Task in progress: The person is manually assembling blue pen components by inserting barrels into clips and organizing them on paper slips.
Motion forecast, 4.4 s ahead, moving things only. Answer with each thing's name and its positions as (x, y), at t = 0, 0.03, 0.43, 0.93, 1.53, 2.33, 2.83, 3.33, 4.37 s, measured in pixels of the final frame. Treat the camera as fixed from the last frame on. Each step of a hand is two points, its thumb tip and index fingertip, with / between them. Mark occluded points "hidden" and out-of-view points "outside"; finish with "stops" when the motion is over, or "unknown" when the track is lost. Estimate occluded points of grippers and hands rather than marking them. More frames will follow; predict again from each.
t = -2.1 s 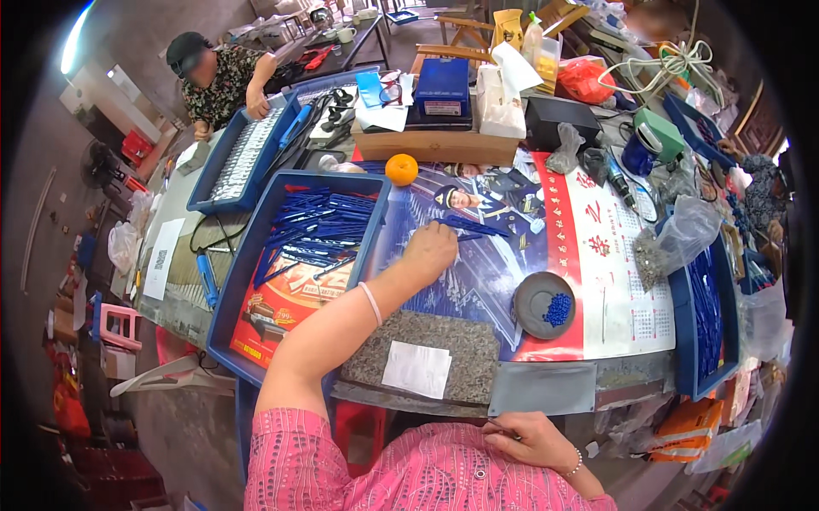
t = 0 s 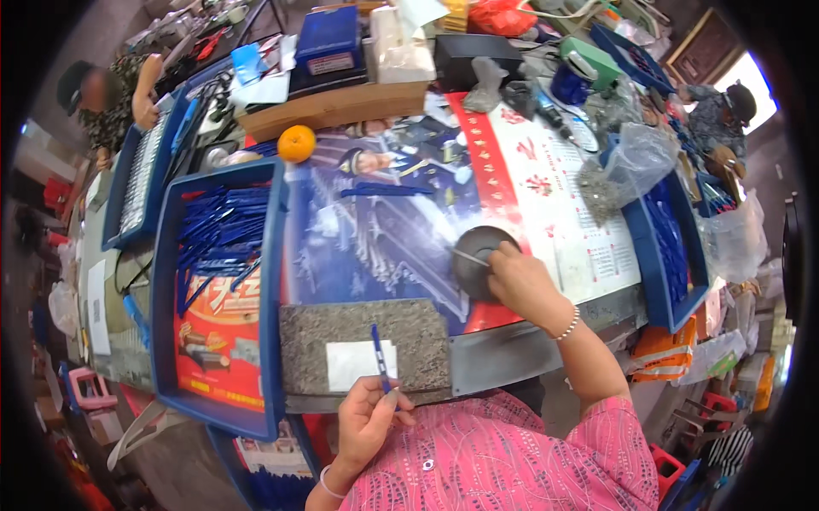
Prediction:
blue pen barrel: (380, 359) (380, 359) (373, 357) (423, 354) (426, 356) (421, 350) (427, 353) (439, 363) (435, 374)
thin metal tool with dark handle: (488, 264) (487, 265) (517, 272) (505, 319) (482, 348) (475, 351) (455, 380) (456, 376) (457, 368)
left hand: (391, 396)/(394, 383) (391, 396)/(394, 382) (385, 395)/(390, 382) (421, 395)/(428, 382) (422, 401)/(430, 386) (420, 395)/(428, 374) (422, 399)/(424, 377) (421, 411)/(414, 385) (427, 412)/(426, 392)
right hand: (495, 278)/(499, 269) (496, 277)/(499, 269) (494, 299)/(496, 291) (491, 350)/(482, 346) (485, 363)/(474, 359) (446, 376)/(447, 362) (431, 392)/(433, 372) (435, 402)/(435, 396) (432, 373)/(430, 368)

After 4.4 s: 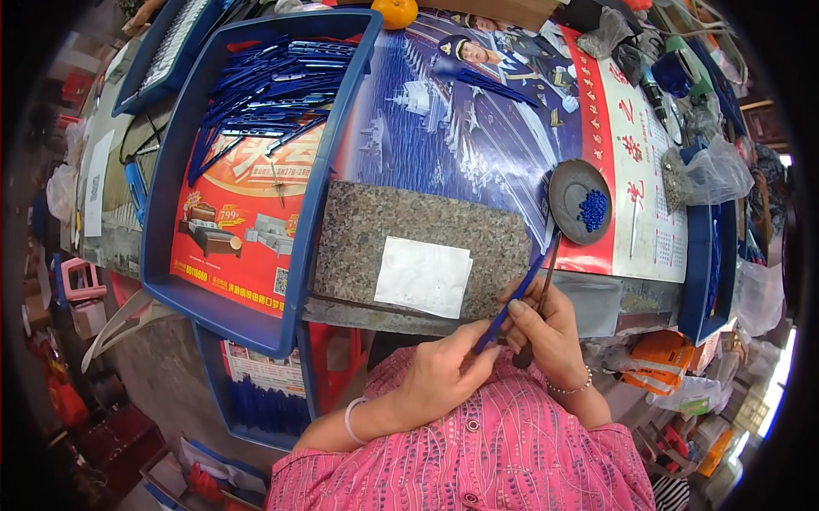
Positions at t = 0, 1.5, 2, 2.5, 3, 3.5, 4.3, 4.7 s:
blue pen barrel: (509, 304) (445, 272) (450, 272) (480, 306) (491, 307) (492, 304) (503, 321) (509, 319)
thin metal tool with dark handle: (540, 303) (559, 413) (517, 323) (509, 299) (519, 293) (523, 294) (534, 313) (538, 312)
left hand: (485, 348)/(489, 324) (440, 325)/(452, 335) (443, 324)/(456, 328) (446, 344)/(440, 331) (456, 346)/(452, 334) (458, 341)/(455, 323) (464, 344)/(456, 336) (466, 357)/(461, 353)
right hand: (512, 302)/(506, 295) (490, 364)/(494, 349) (493, 312)/(478, 302) (475, 313)/(473, 286) (489, 302)/(482, 300) (489, 301)/(485, 301) (488, 325)/(488, 320) (502, 328)/(504, 306)

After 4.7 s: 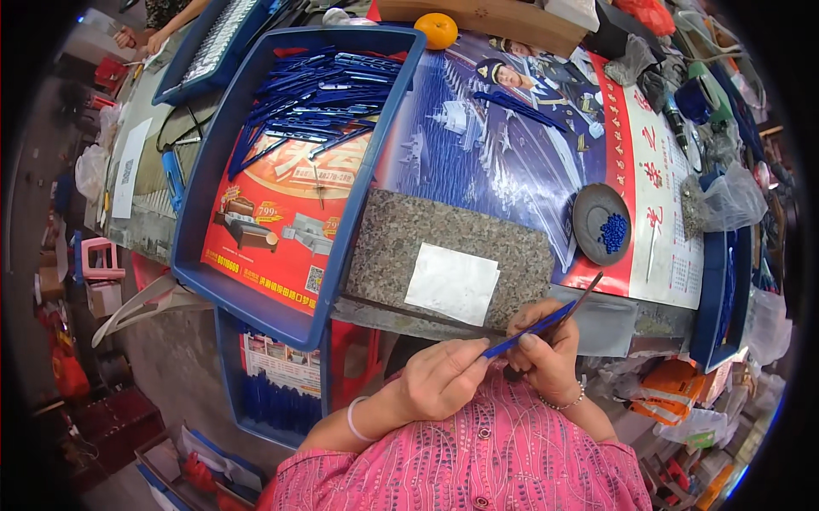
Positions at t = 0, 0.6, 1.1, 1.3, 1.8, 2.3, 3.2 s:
blue pen barrel: (529, 330) (520, 323) (522, 321) (524, 326) (503, 318) (494, 318) (479, 363)
thin metal tool with dark handle: (557, 324) (557, 323) (558, 314) (559, 318) (541, 309) (530, 308) (520, 352)
left hand: (485, 364)/(482, 358) (480, 346)/(482, 335) (483, 359)/(489, 339) (482, 360)/(488, 340) (477, 344)/(488, 346) (467, 344)/(481, 349) (431, 389)/(423, 390)
right hand: (522, 337)/(525, 318) (518, 329)/(516, 316) (521, 321)/(520, 312) (527, 325)/(523, 313) (501, 320)/(499, 312) (488, 325)/(485, 315) (479, 367)/(477, 352)

